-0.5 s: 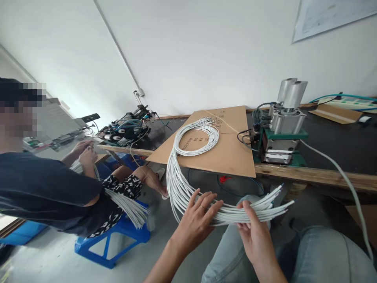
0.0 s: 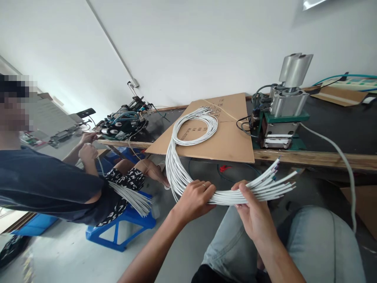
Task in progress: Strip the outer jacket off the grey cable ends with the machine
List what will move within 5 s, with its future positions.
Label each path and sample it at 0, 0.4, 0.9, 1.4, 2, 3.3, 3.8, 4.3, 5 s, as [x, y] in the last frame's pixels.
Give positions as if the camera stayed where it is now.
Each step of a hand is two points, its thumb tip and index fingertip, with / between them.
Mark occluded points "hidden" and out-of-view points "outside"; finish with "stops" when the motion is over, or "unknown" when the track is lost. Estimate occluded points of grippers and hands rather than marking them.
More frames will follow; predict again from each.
bundle of grey cables: [174, 167] [176, 163] [181, 161] [180, 161] [173, 162] [171, 155] [175, 157] stops
left hand: [216, 198]/[212, 197] [224, 199]/[214, 194] [225, 194]/[212, 191] [225, 192]/[215, 190] [231, 200]/[224, 190] [216, 166]/[207, 171] [228, 180]/[220, 177] [206, 191]/[202, 192] [211, 191]/[207, 193]
right hand: [242, 183]/[239, 189] [251, 179]/[244, 180] [268, 185]/[249, 176] [258, 187]/[254, 196] [237, 192]/[243, 187] unknown

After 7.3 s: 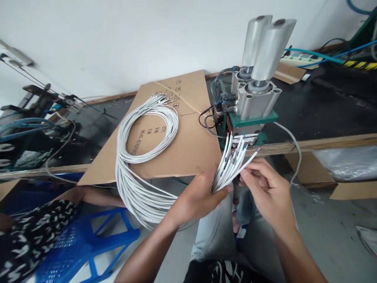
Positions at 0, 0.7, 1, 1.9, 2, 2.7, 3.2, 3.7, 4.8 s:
bundle of grey cables: [125, 178] [121, 173] [117, 169] [114, 159] [113, 157] [108, 158] [108, 157] [111, 158] [107, 157]
single grey cable: hidden hidden hidden [232, 173] [233, 170] [232, 171] [228, 183] [226, 184] [222, 182]
left hand: [228, 189]/[227, 183] [227, 184]/[228, 182] [228, 182]/[231, 177] [222, 169]/[218, 169] [220, 165]/[216, 164] [212, 144]/[206, 151] [231, 151]/[225, 160] [228, 151]/[225, 163] [226, 147]/[221, 158]

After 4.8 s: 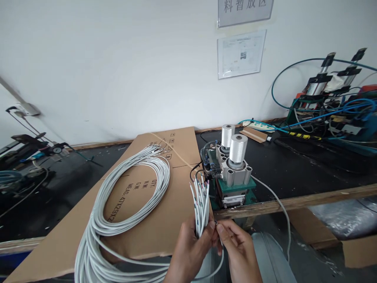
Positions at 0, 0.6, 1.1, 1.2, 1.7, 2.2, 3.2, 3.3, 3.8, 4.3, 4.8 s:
bundle of grey cables: [90, 242] [90, 244] [93, 244] [93, 244] [93, 240] [95, 240] [109, 220] [110, 220] [113, 218] stops
single grey cable: [219, 267] [220, 266] [221, 267] [223, 268] [220, 268] [222, 267] [230, 243] [230, 241] [226, 235] stops
left hand: [219, 218]/[215, 229] [217, 225]/[214, 231] [217, 228]/[214, 234] [219, 223]/[216, 233] [217, 221]/[215, 233] [218, 219]/[213, 231] [203, 196]/[202, 206] [203, 196]/[202, 206] [206, 198]/[205, 210] [206, 200]/[205, 213] [207, 201]/[206, 213]
right hand: [218, 225]/[210, 233] [218, 228]/[212, 236] [221, 233]/[217, 244] [221, 229]/[216, 239] [220, 226]/[213, 232] [222, 237]/[216, 231] [243, 221]/[234, 212] [241, 220]/[233, 212] [240, 214]/[232, 209] stops

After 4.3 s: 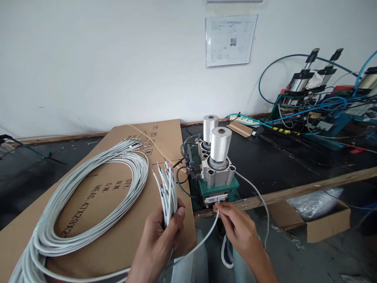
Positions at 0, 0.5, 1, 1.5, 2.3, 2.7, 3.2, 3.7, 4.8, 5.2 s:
bundle of grey cables: [35, 248] [36, 248] [42, 245] [23, 255] outside outside outside outside outside outside
single grey cable: [206, 237] [207, 236] [207, 235] [207, 235] outside [206, 256] [206, 256] [206, 256] [203, 224] [201, 211]
left hand: [183, 205]/[183, 218] [184, 206]/[184, 219] [184, 208]/[184, 220] [185, 207]/[184, 217] [185, 214]/[183, 216] [185, 214]/[186, 216] [188, 217]/[187, 219] [188, 218]/[190, 214] [196, 226]/[191, 242] [198, 230]/[196, 239]
right hand: [222, 214]/[214, 209] [222, 213]/[213, 210] [223, 213]/[214, 210] [222, 211]/[214, 208] [239, 267]/[226, 261] outside outside outside [218, 238]/[210, 228] [200, 222]/[199, 230]

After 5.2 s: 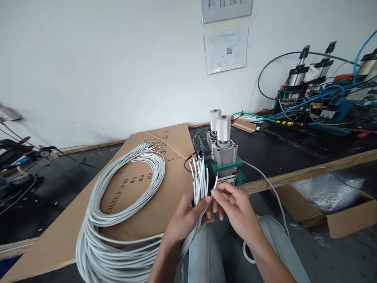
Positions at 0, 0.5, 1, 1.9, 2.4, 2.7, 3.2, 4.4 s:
bundle of grey cables: [87, 232] [96, 233] [98, 225] [92, 226] [92, 226] [91, 225] [89, 227] [91, 225]
single grey cable: [214, 189] [213, 230] [213, 233] [212, 231] [208, 228] [205, 225] [208, 228] [209, 232]
left hand: [212, 197]/[211, 207] [218, 195]/[215, 200] [219, 200]/[213, 206] [217, 203]/[211, 204] [216, 201]/[211, 205] [216, 197]/[211, 207] [215, 205]/[211, 208] [213, 203]/[209, 206]
right hand: [213, 191]/[213, 199] [213, 209]/[215, 221] [215, 210]/[220, 227] [216, 209]/[214, 220] [214, 207]/[213, 223] [214, 208]/[210, 221] [214, 209]/[214, 224] [215, 211]/[213, 226]

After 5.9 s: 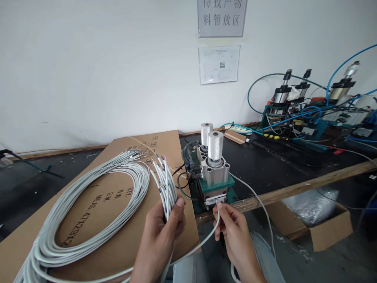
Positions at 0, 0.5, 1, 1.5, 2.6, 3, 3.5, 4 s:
bundle of grey cables: [39, 256] [41, 256] [42, 257] [46, 261] [49, 259] [42, 267] [37, 273] outside
single grey cable: [209, 235] [216, 241] [136, 280] [213, 243] [213, 237] [213, 240] [178, 266] outside
left hand: [183, 197]/[177, 222] [208, 253]/[209, 250] [213, 247]/[214, 247] [201, 227]/[194, 246] [204, 233]/[194, 253] [203, 231]/[197, 249] [205, 237]/[201, 230] [209, 254]/[212, 266]
right hand: [219, 202]/[213, 216] [221, 218]/[214, 231] [227, 243]/[213, 233] [228, 227]/[219, 215] [224, 222]/[214, 212] [224, 225]/[214, 213] unknown

